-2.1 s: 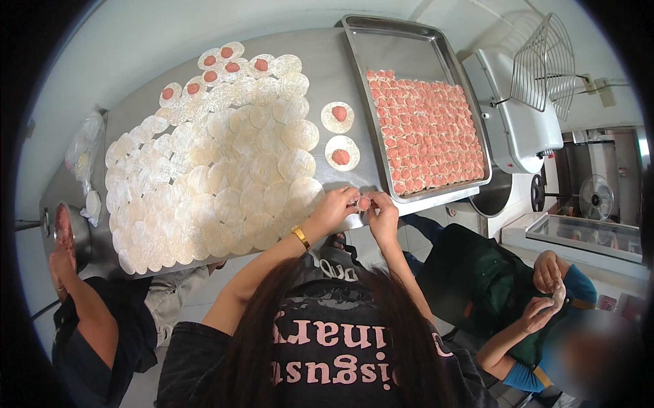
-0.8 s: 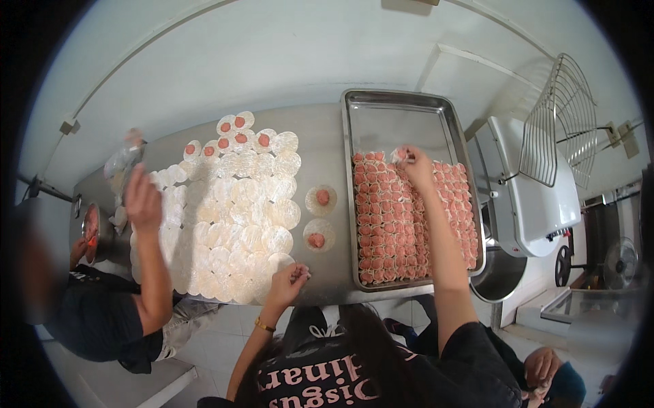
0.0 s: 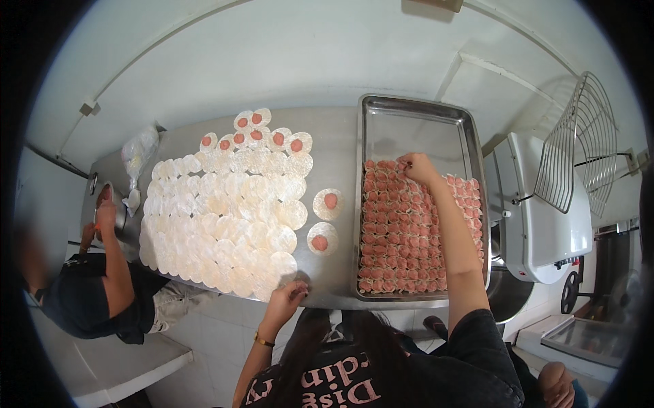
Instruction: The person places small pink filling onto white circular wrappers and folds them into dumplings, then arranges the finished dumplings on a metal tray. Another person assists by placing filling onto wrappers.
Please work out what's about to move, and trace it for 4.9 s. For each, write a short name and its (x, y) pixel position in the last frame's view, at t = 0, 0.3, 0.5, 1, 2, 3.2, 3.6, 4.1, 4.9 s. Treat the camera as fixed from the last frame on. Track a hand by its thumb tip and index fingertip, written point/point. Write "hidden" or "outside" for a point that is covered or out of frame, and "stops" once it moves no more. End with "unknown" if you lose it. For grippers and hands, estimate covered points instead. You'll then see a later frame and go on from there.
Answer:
white dumpling wrapper with pink filling: (207, 142) (207, 142) (207, 142) (213, 142) (302, 248) (328, 289) stops
left hand: (304, 294)/(304, 286) (280, 272)/(280, 266) (256, 229)/(256, 227) (210, 145)/(209, 147) (296, 247)/(303, 239) (321, 293)/(323, 284) (325, 293)/(326, 284) stops
right hand: (404, 169)/(399, 160) (404, 167)/(401, 165) (415, 167)/(413, 157) (464, 269)/(461, 259) (321, 261)/(321, 255) (339, 298)/(343, 285) stops

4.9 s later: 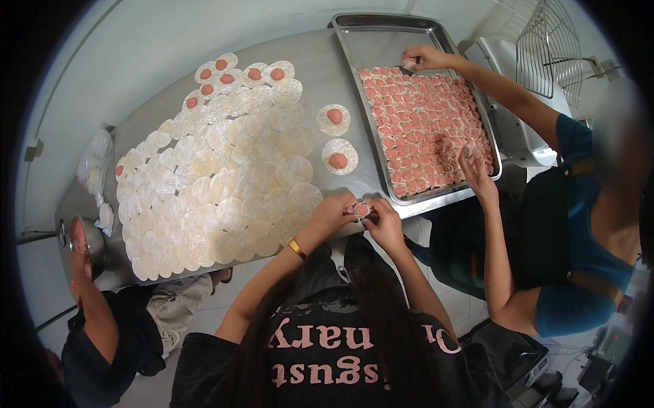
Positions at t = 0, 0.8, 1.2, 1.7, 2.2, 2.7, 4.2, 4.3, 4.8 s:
white dumpling wrapper with pink filling: (361, 210) (366, 209) (365, 210) (362, 205) (421, 74) (407, 71) (402, 72) (400, 71) (396, 73)
left hand: (359, 218)/(351, 206) (361, 214)/(356, 203) (359, 213)/(355, 205) (355, 211)/(353, 203) (316, 212)/(314, 208) (325, 224)/(322, 221) (321, 179)/(318, 179) (320, 180)/(317, 181) (324, 183)/(321, 183)
right hand: (370, 218)/(366, 201) (373, 217)/(369, 202) (373, 217)/(367, 199) (365, 213)/(361, 200) (419, 80)/(419, 70) (412, 75)/(403, 70) (410, 75)/(396, 69) (410, 74)/(395, 68) (401, 74)/(390, 74)

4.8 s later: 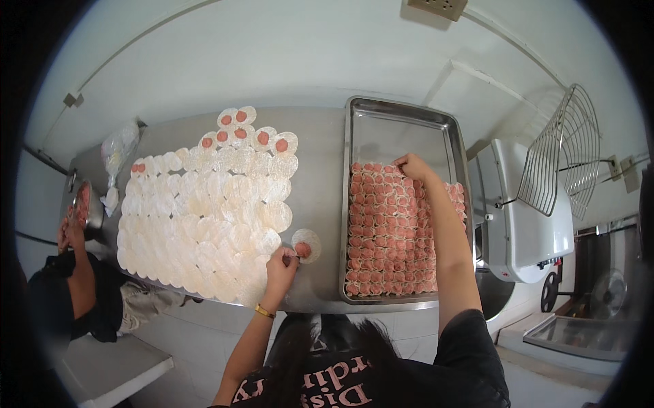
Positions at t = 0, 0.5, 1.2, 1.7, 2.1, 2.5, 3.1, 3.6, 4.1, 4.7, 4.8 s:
white dumpling wrapper with pink filling: (305, 247) (305, 247) (299, 247) (304, 260) (305, 284) (310, 284) (312, 280) (308, 282) (306, 284) (307, 292) (309, 293)
left hand: (295, 258)/(292, 256) (295, 254)/(294, 252) (292, 251)/(291, 250) (289, 249)/(302, 244) (297, 270)/(305, 268) (301, 272)/(306, 268) (299, 272)/(306, 263) (304, 278)/(305, 273) (300, 284)/(301, 273) (308, 291)/(304, 285) (308, 293)/(304, 287)
right hand: (403, 170)/(393, 166) (411, 170)/(405, 162) (393, 158)/(388, 147) (332, 255)/(321, 251) (329, 280)/(325, 277) (329, 282)/(328, 277) (330, 285)/(331, 273) (319, 285)/(320, 277) (322, 286)/(325, 274) (320, 296)/(321, 279) (321, 298)/(322, 281)

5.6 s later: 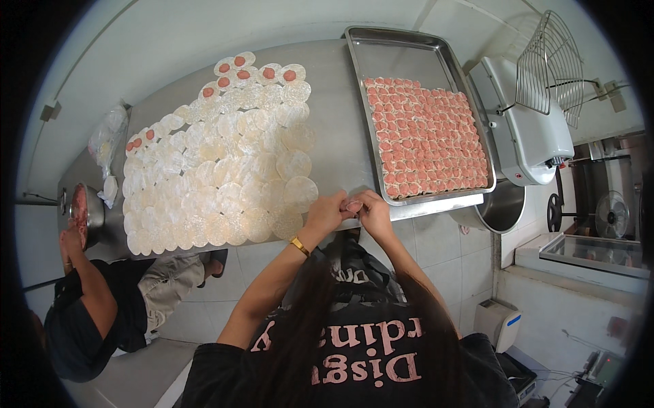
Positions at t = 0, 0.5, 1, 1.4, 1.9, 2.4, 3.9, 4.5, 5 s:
white dumpling wrapper with pink filling: (353, 206) (355, 208) (356, 206) (357, 205) (353, 204) (347, 200) (430, 87) stops
left hand: (353, 214)/(344, 202) (355, 215)/(347, 205) (354, 212)/(347, 201) (354, 212)/(347, 202) (347, 208)/(342, 199) (339, 194)/(336, 183) (335, 201)/(333, 193) (338, 200)/(334, 192) (340, 197)/(337, 190)
right hand: (361, 207)/(354, 196) (364, 210)/(358, 196) (365, 211)/(358, 195) (363, 210)/(359, 194) (361, 210)/(352, 192) (357, 210)/(348, 201) (432, 92)/(424, 86) (433, 94)/(423, 89) (433, 92)/(427, 91)

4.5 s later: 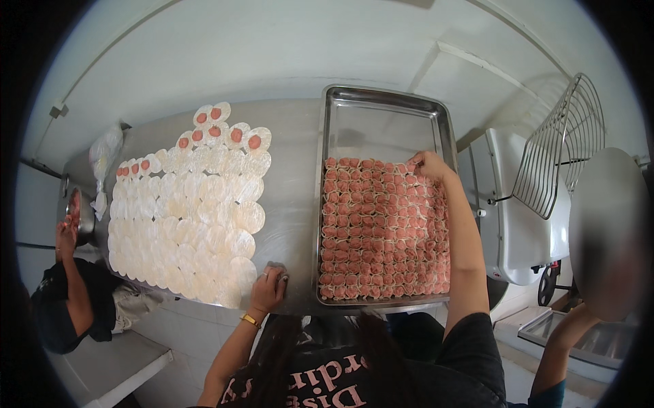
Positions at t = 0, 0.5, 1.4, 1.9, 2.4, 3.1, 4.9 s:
white dumpling wrapper with pink filling: (185, 142) (185, 142) (185, 142) (185, 142) (185, 142) hidden (166, 298)
white dumpling wrapper with pink filling: (198, 135) (198, 135) (198, 135) (198, 135) (198, 135) (198, 135) (235, 120)
left hand: (283, 279)/(281, 271) (285, 278)/(283, 271) (290, 275)/(289, 269) (276, 253)/(277, 249) (218, 212)/(220, 208) (200, 119)/(199, 121) (156, 304)/(161, 296)
right hand: (418, 171)/(409, 164) (418, 170)/(412, 167) (351, 246)/(339, 233) (320, 288)/(309, 276) (296, 271)/(289, 256) (297, 277)/(291, 261) (256, 126)/(254, 120)

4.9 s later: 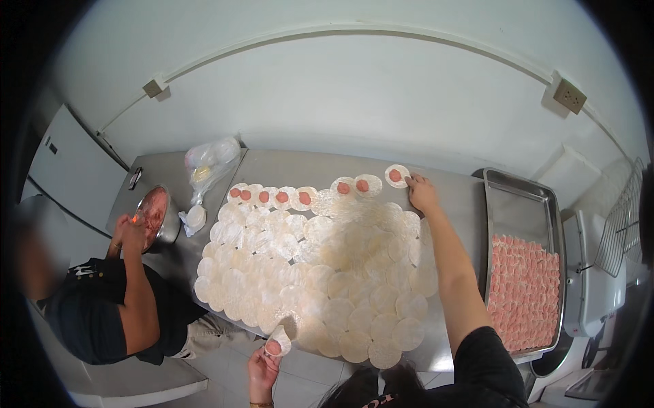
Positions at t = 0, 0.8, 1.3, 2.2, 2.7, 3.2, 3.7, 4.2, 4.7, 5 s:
white dumpling wrapper with pink filling: (277, 345) (287, 330) (287, 393) (303, 373) (316, 350) (348, 370) (380, 393) (391, 391) (386, 392) (386, 392)
white dumpling wrapper with pink filling: (396, 176) (460, 317) (458, 318) stops
pair of overlapping wrappers with pink filling: (355, 187) (355, 187) (354, 183) (447, 198) (469, 256) stops
left hand: (259, 348)/(268, 341) (268, 331)/(278, 323) (271, 394)/(279, 388) (284, 374)/(291, 369) (297, 349)/(308, 342) (328, 374)/(335, 366) (360, 403)/(366, 394) (374, 399)/(378, 390) (367, 400)/(372, 391) (367, 400)/(372, 391)
right hand: (410, 187)/(406, 180) (458, 322)/(460, 315) (377, 172)/(364, 169) (451, 210)/(452, 204) (463, 274)/(471, 264) (502, 223)/(498, 217) (496, 229)/(485, 230) (492, 228)/(483, 223) (490, 234)/(480, 230) (498, 231)/(493, 230)

